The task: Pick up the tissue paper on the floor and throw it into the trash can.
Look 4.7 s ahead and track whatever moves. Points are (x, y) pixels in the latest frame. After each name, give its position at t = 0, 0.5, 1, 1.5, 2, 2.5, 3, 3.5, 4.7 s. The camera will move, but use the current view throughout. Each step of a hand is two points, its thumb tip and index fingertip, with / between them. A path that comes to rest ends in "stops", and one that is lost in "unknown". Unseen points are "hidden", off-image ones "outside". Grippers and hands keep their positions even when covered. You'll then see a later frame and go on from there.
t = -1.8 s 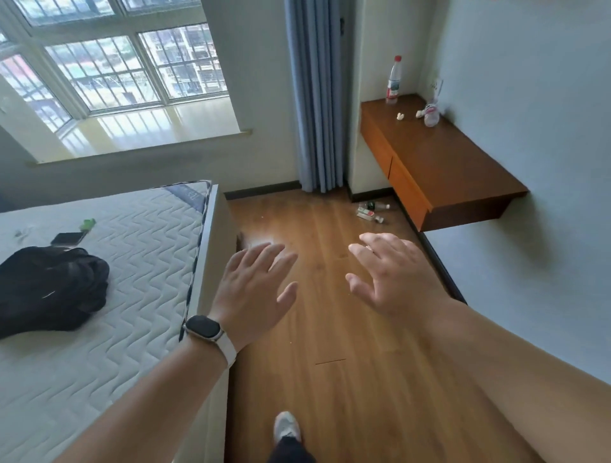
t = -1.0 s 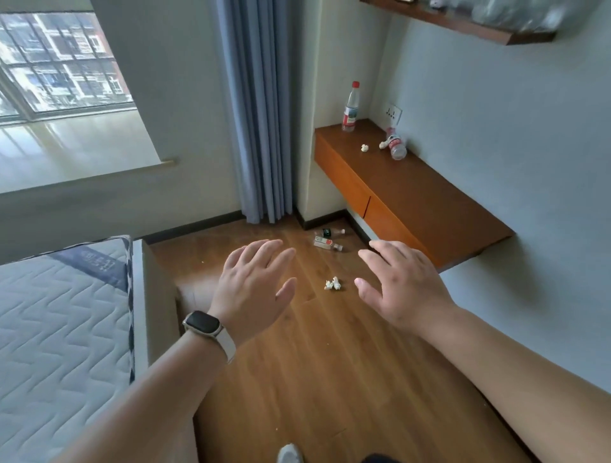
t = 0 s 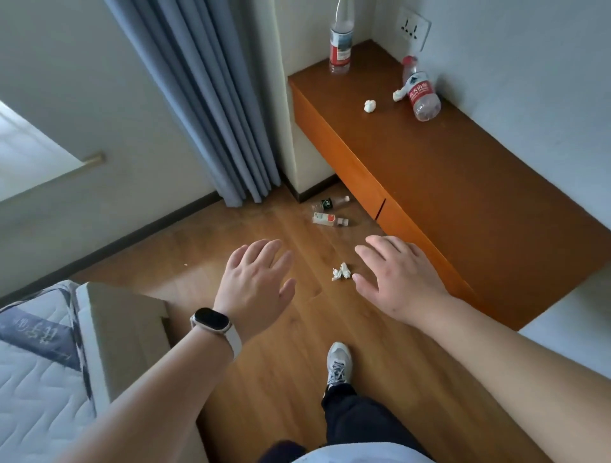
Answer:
small crumpled white tissue: (336, 274) (336, 274) (336, 274) (336, 274) (337, 275) (326, 265) (305, 231) (325, 181) (413, 181)
larger crumpled white tissue: (345, 270) (345, 270) (345, 270) (345, 270) (344, 269) (337, 261) (323, 222) (358, 172) (494, 232)
left hand: (292, 281)/(289, 256) (304, 228)/(306, 213) (310, 249)/(311, 242) (332, 276)/(331, 264) (336, 276)/(335, 273) (325, 267)/(324, 263) (306, 235)/(303, 229) (326, 187)/(323, 176) (400, 189)/(414, 171)
right hand: (359, 275)/(364, 255) (344, 227)/(351, 218) (329, 247)/(335, 243) (344, 277)/(344, 266) (345, 276)/(345, 269) (340, 266)/(340, 263) (328, 232)/(328, 227) (366, 185)/(367, 179) (480, 264)/(498, 251)

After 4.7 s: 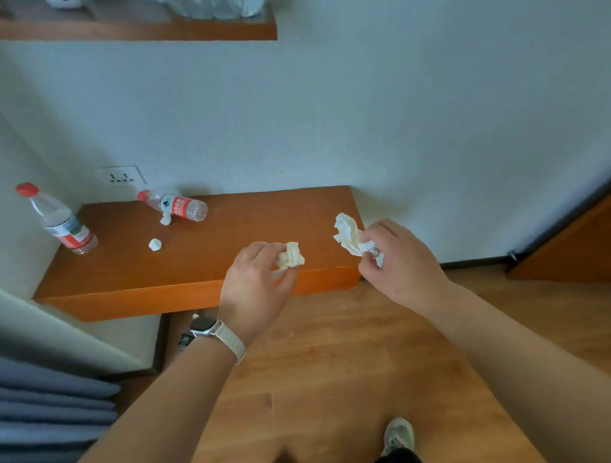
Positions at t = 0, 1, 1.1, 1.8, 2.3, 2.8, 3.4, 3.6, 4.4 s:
small crumpled white tissue: (290, 257) outside outside outside outside outside outside outside outside
larger crumpled white tissue: (352, 238) outside outside outside outside outside outside outside outside
left hand: (290, 267)/(283, 251) outside outside outside outside outside outside outside outside
right hand: (366, 255)/(363, 242) outside outside outside outside outside outside outside outside

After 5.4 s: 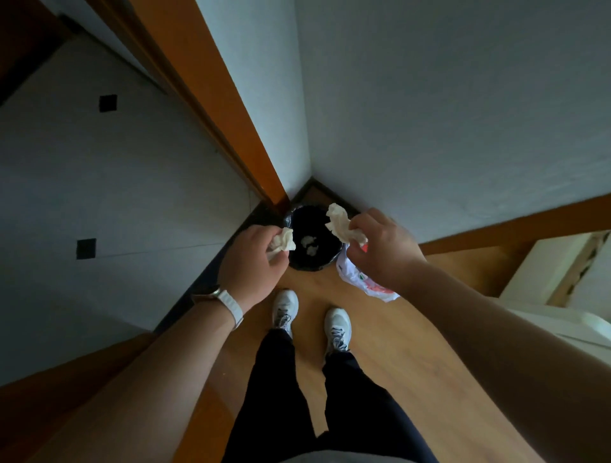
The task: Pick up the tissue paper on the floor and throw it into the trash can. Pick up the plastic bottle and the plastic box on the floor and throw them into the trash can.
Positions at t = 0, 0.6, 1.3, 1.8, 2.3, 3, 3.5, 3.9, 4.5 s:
small crumpled white tissue: (283, 242) (294, 236) (305, 243) hidden hidden hidden hidden hidden hidden
larger crumpled white tissue: (341, 224) (322, 220) (309, 237) (309, 237) hidden hidden hidden hidden hidden
left hand: (283, 251)/(281, 235) (293, 241)/(292, 235) (300, 255)/(299, 243) (293, 225)/(298, 204) (326, 202)/(345, 167) outside unknown
right hand: (356, 244)/(351, 229) (329, 234)/(329, 227) (326, 257)/(329, 249) (321, 229)/(331, 216) (374, 231)/(405, 200) unknown

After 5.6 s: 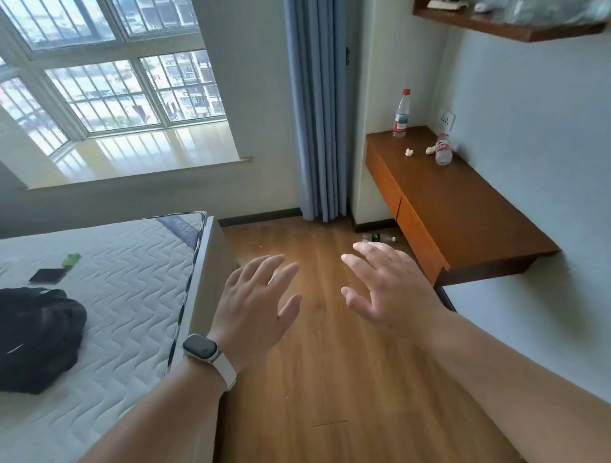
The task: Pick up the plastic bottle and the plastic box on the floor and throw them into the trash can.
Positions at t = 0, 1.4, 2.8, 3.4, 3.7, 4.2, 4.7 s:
left hand: (296, 295)/(291, 268) (281, 155)/(284, 146) (343, 131)/(347, 128) (337, 151)/(344, 150) (341, 185)/(346, 183) (359, 224)/(361, 221) (371, 238)/(373, 233)
right hand: (349, 287)/(350, 262) (311, 155)/(320, 151) (363, 130)/(370, 131) (351, 154)/(358, 155) (352, 187)/(358, 188) (363, 232)/(369, 229) (366, 247)/(373, 242)

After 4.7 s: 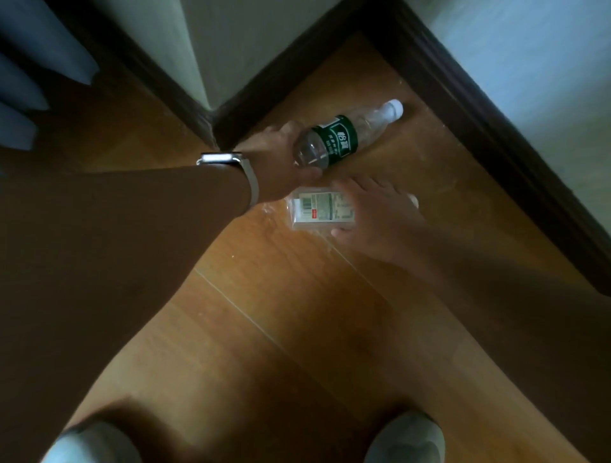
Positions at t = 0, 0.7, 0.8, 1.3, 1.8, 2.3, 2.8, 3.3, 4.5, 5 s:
clear plastic bottle with green label: (339, 137) (184, 103) hidden hidden hidden hidden hidden hidden hidden hidden
clear plastic box with pale and red label: (327, 208) (402, 400) hidden hidden hidden hidden hidden hidden hidden hidden
left hand: (320, 169)/(305, 127) (97, 311)/(39, 155) unknown
right hand: (330, 230)/(334, 181) outside/(466, 274) unknown

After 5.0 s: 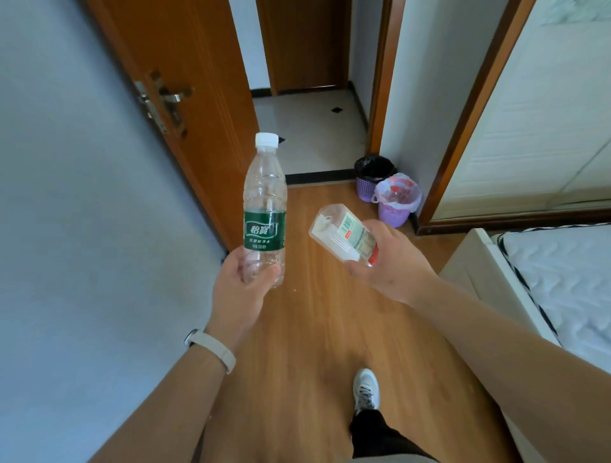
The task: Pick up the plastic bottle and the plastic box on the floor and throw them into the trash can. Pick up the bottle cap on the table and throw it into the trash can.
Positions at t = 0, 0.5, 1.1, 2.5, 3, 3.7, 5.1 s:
clear plastic bottle with green label: (264, 218) (347, 120) (330, 86) (405, 76) (399, 121) (396, 183) hidden
clear plastic box with pale and red label: (344, 235) (409, 138) (387, 104) (429, 94) (426, 129) (408, 181) hidden
left hand: (278, 266)/(268, 252) (351, 155)/(346, 146) (330, 110)/(328, 106) (398, 89)/(400, 84) (390, 128)/(393, 124) (392, 184)/(389, 184) (409, 87)/(418, 85)
right hand: (342, 264)/(356, 225) (403, 161)/(418, 127) (376, 119)/(396, 100) (422, 98)/(437, 97) (418, 131)/(432, 132) (401, 182)/(412, 184) (417, 90)/(430, 91)

